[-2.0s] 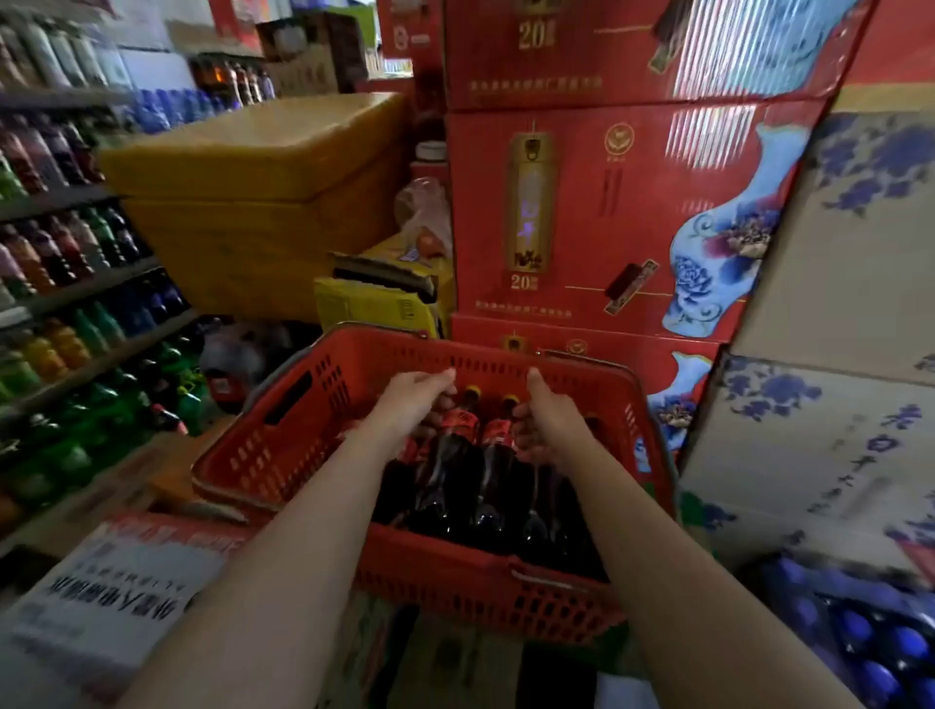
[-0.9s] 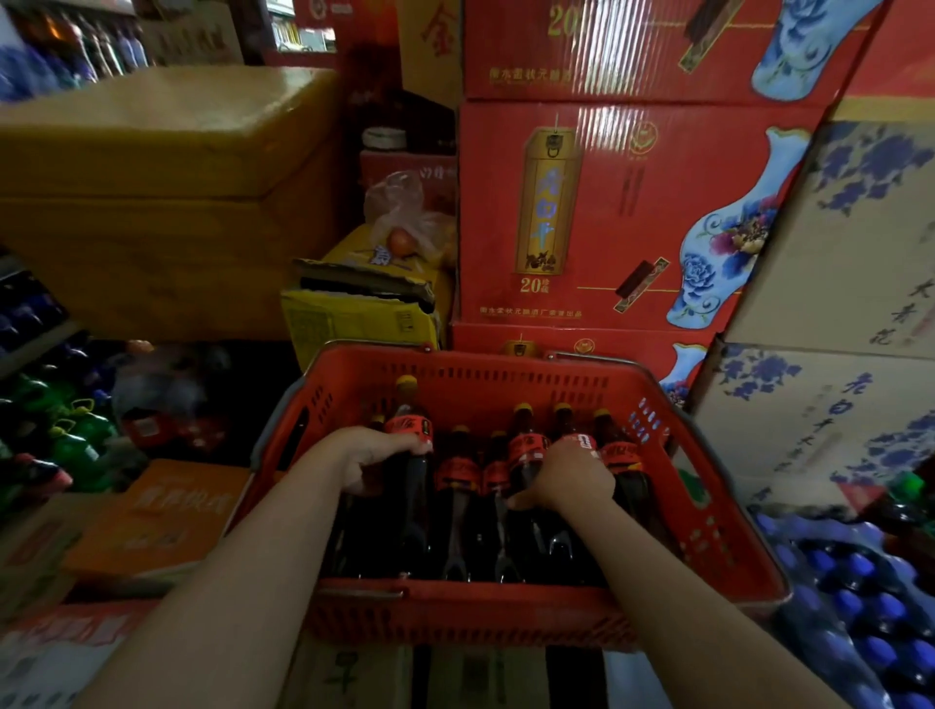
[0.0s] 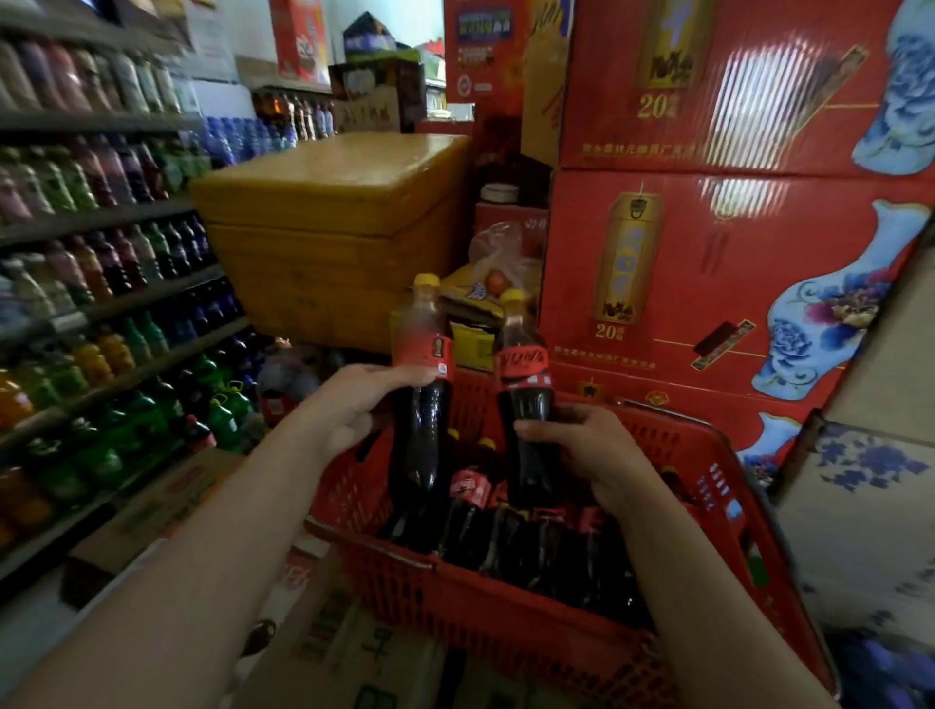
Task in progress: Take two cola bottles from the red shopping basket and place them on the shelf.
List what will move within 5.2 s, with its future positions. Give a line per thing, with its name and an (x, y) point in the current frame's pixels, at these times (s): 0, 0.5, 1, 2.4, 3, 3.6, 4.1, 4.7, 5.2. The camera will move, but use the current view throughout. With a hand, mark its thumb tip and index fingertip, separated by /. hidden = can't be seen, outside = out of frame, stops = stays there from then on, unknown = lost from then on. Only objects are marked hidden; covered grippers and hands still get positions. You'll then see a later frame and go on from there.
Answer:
cola bottle with yellow cap, black lettering: (422, 392) (17, 388) outside outside outside outside outside outside outside
cola bottle with yellow cap, black lettering: (526, 401) (198, 329) outside outside outside outside outside outside outside
left hand: (445, 373)/(432, 380) (49, 354)/(65, 358) outside outside outside outside outside outside outside
right hand: (515, 431)/(523, 417) (205, 383)/(217, 352) outside outside outside outside outside outside outside

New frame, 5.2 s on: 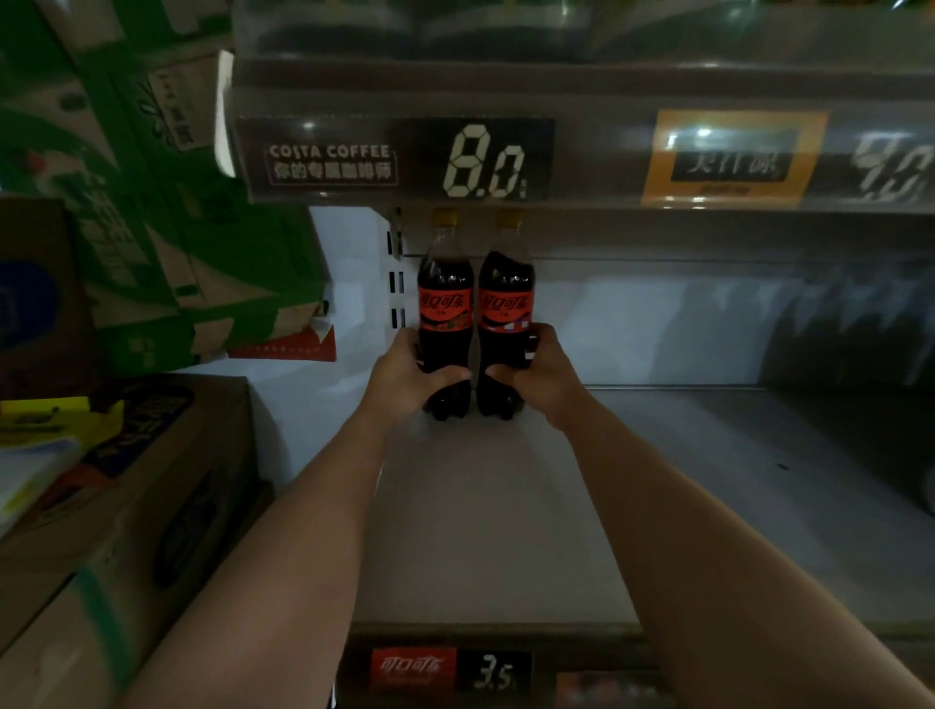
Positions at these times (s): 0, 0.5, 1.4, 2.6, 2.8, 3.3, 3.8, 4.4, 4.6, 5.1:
cola bottle with yellow cap, black lettering: (446, 320) (444, 318) (445, 319) (458, 383) stops
cola bottle with yellow cap, black lettering: (505, 322) (507, 321) (527, 320) (532, 340) stops
left hand: (471, 370)/(433, 340) (466, 365)/(427, 340) (469, 366)/(428, 339) outside unknown
right hand: (490, 368)/(519, 333) (494, 367)/(522, 329) (513, 364)/(542, 325) outside unknown

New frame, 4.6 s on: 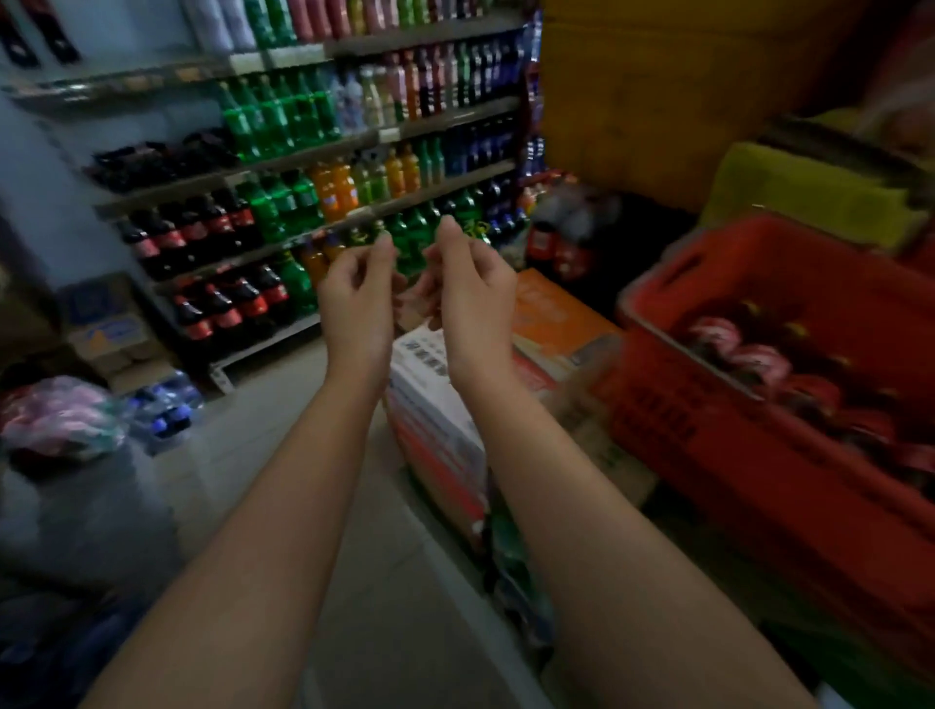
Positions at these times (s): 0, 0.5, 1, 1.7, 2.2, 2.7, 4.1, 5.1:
cola bottle with yellow cap, white lettering: hidden hidden outside outside (910, 411) outside outside (85, 247)
cola bottle with yellow cap, yellow-striped label: hidden outside outside outside outside outside (230, 401) (187, 221)
left hand: (384, 230)/(400, 256) outside outside outside outside/(934, 385) outside outside (64, 219)/(65, 206)
right hand: (446, 225)/(426, 268) outside outside outside outside outside (231, 400)/(190, 372) (183, 207)/(172, 202)

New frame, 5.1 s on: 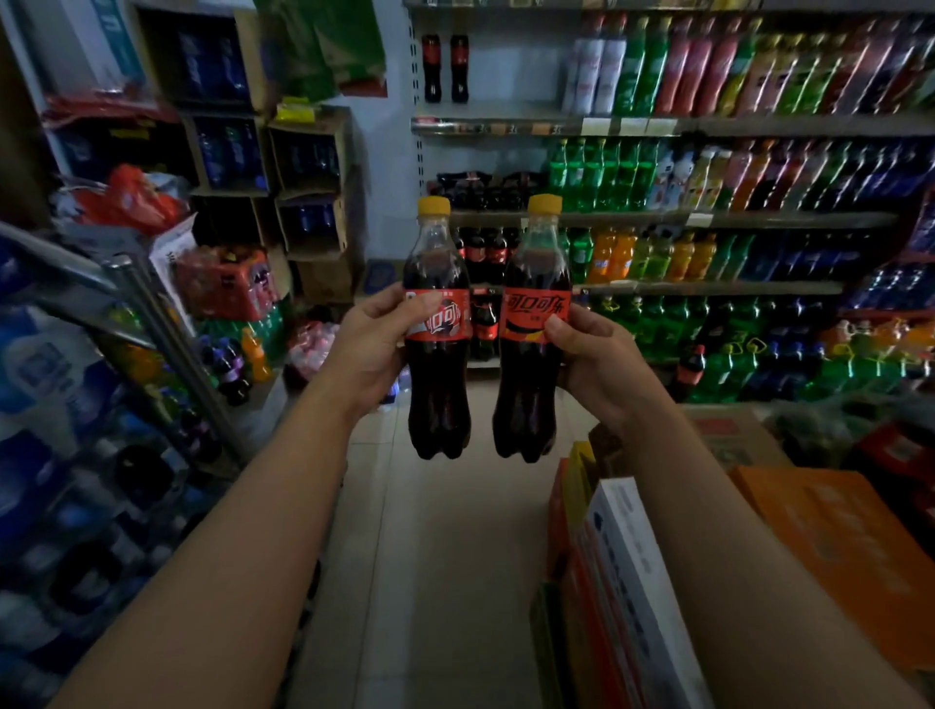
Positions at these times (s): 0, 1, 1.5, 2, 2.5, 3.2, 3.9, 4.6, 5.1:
cola bottle with yellow cap, white lettering: (437, 333) (458, 153) (470, 115) (476, 60) (481, 67) (478, 73) (493, 72) stops
cola bottle with yellow cap, yellow-striped label: (533, 333) (512, 172) (509, 131) (519, 76) (514, 82) (516, 85) (527, 81) stops
left hand: (435, 302)/(442, 290) (459, 129)/(460, 125) (474, 94)/(471, 92) (478, 51)/(475, 40) (477, 63)/(479, 44) (483, 93)/(479, 79) (496, 93)/(489, 84) stops
right hand: (544, 328)/(529, 308) (508, 140)/(504, 141) (509, 104)/(505, 106) (510, 58)/(509, 56) (505, 66)/(506, 59) (499, 95)/(507, 79) (511, 92)/(524, 80) stops

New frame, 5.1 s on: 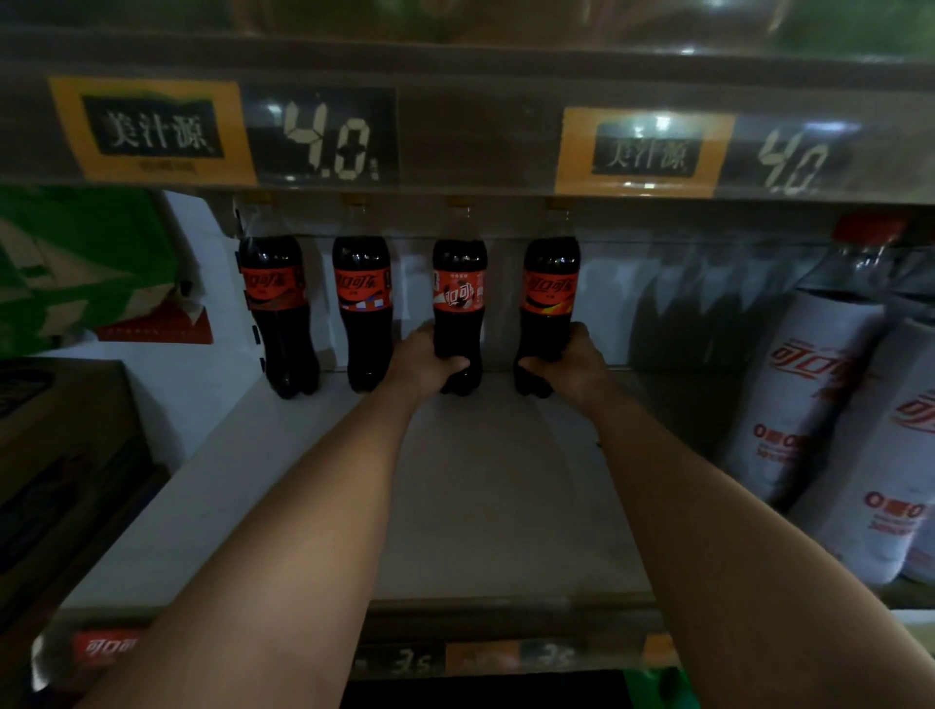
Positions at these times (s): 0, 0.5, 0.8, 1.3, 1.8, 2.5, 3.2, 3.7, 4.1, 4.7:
left hand: (464, 364)/(448, 329) (439, 342)/(416, 327) (378, 374)/(368, 359) outside unknown
right hand: (524, 362)/(559, 330) (526, 348)/(582, 330) (540, 387)/(541, 382) outside unknown

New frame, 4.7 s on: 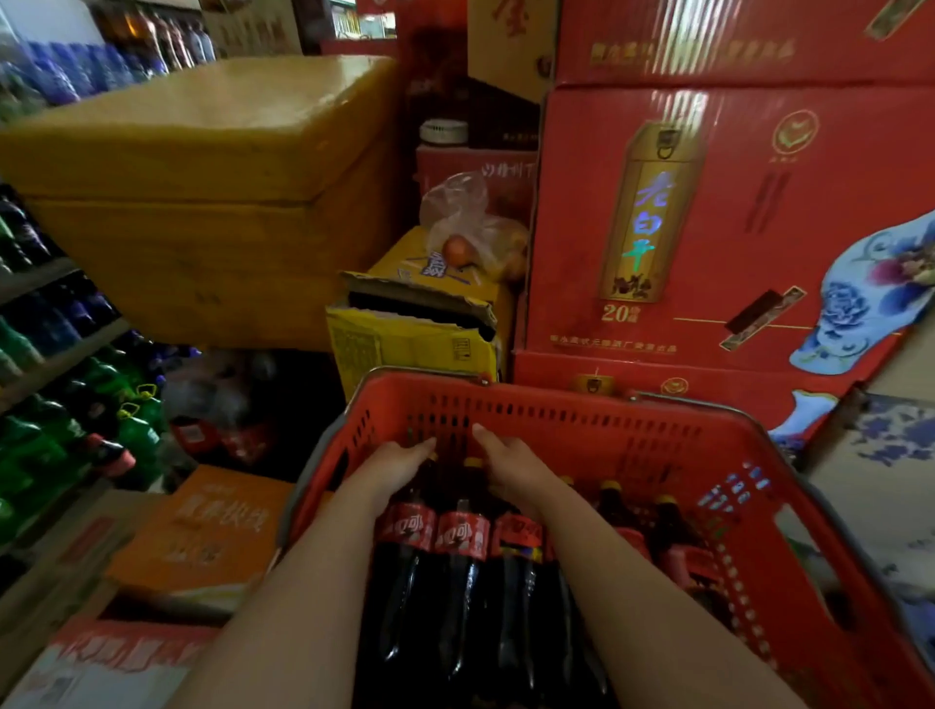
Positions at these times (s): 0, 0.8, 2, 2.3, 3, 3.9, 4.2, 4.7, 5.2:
cola bottle with yellow cap, white lettering: (400, 563) (398, 581) (414, 457) (211, 569) hidden hidden hidden hidden hidden
cola bottle with yellow cap, white lettering: (459, 570) (460, 585) (512, 414) (393, 483) hidden hidden hidden hidden hidden
left hand: (438, 436)/(430, 456) (429, 511)/(411, 477) (395, 395)/(384, 363) (181, 482)/(164, 432) unknown
right hand: (471, 421)/(463, 448) (440, 553)/(441, 496) (496, 339)/(479, 327) (357, 386)/(337, 380) unknown

